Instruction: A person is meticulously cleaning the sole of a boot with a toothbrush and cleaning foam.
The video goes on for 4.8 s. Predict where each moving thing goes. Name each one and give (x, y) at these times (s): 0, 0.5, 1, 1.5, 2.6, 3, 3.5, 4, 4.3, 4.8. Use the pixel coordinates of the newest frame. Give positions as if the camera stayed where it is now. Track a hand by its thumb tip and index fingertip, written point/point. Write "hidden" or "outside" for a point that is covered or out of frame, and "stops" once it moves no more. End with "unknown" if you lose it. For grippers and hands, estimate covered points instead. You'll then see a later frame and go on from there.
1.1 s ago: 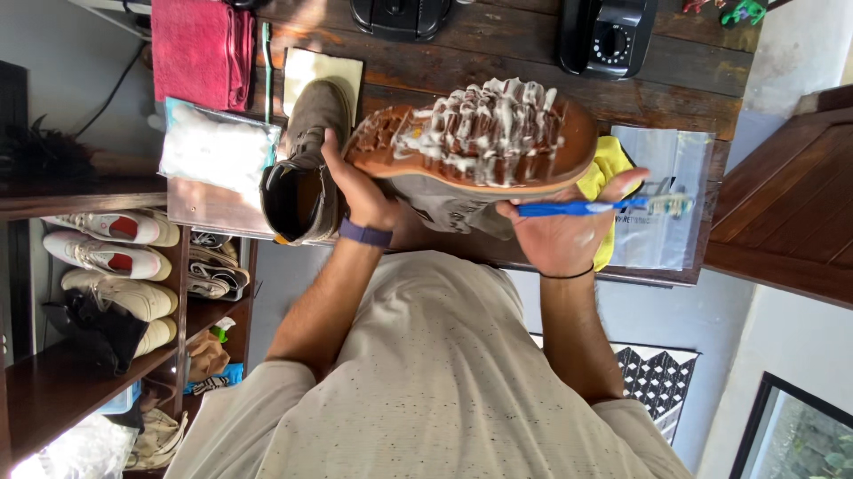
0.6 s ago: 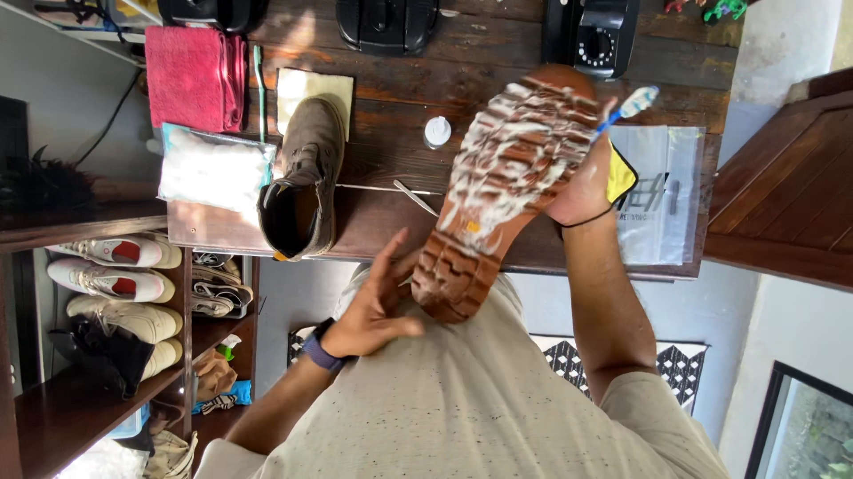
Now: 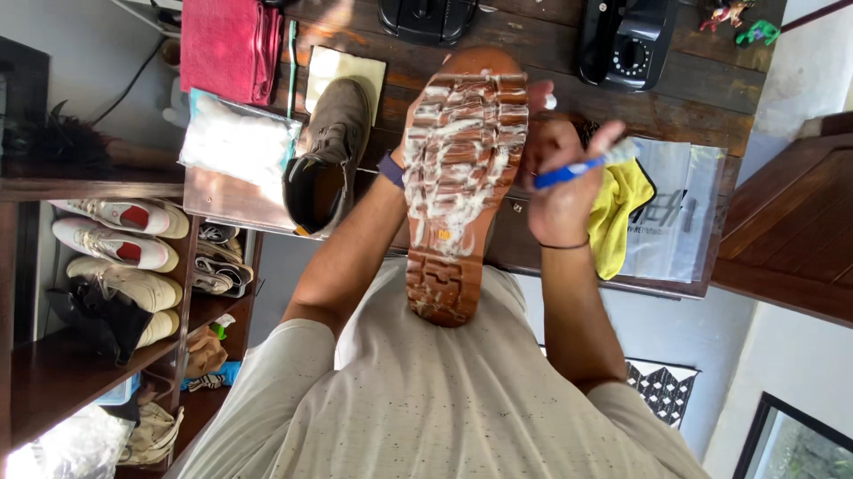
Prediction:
brown boot with foamy sole: (457, 186) (460, 205) (412, 204) (421, 207) (492, 208) (488, 206) (492, 212) (473, 196) stops
blue toothbrush: (576, 169) (558, 112) (519, 112) (493, 118) (559, 108) (576, 103) (577, 112) (597, 136) (576, 150) (583, 158)
left hand: (449, 90)/(430, 43) (463, 127)/(461, 71) (421, 126)/(425, 74) (436, 138)/(436, 80) (493, 109)/(518, 94) (488, 118)/(502, 86) (494, 138)/(488, 83) (485, 117)/(484, 69) (483, 115)/(482, 66) (473, 120)/(469, 68)
right hand: (612, 123)/(542, 144) (604, 70)/(613, 109) (559, 67)/(551, 112) (550, 79)/(543, 133) (626, 60)/(623, 106) (629, 54)/(635, 105) (636, 58)/(638, 101) (641, 95)/(648, 132) (623, 107)/(628, 146) (621, 123)/(627, 164)

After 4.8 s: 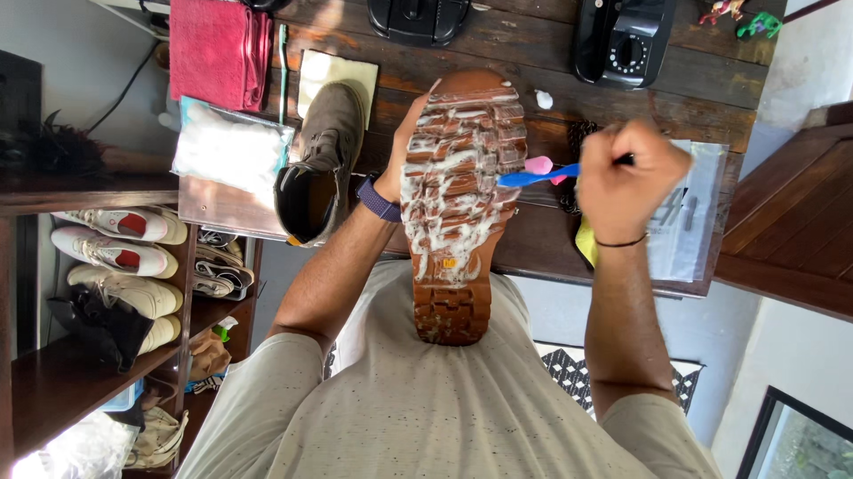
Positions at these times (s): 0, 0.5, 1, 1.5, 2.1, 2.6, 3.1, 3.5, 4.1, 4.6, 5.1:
brown boot with foamy sole: (458, 206) (456, 213) (468, 213) (469, 213) (459, 206) (450, 204) (455, 202) (449, 200) (455, 200) (453, 197) (447, 193)
blue toothbrush: (566, 172) (577, 171) (544, 175) (505, 187) (502, 235) (505, 247) (510, 242) (500, 253) (493, 239) (508, 232) (503, 243)
left hand: (457, 132)/(452, 80) (453, 144)/(447, 91) (455, 130)/(459, 90) (470, 147)/(459, 86) (460, 147)/(452, 82) (447, 140)/(442, 88) (443, 127)/(440, 85) (446, 127)/(450, 87) (438, 112)/(468, 89) (393, 148)/(418, 130) (392, 161)/(418, 146)
right hand: (604, 137)/(610, 179) (619, 135)/(627, 174) (585, 135)/(587, 173) (560, 147)/(562, 188) (546, 186)/(551, 229) (536, 214)/(541, 250) (547, 218)/(545, 251) (541, 223)/(539, 254) (543, 208)/(543, 245) (554, 206)/(555, 242) (546, 208)/(550, 241)

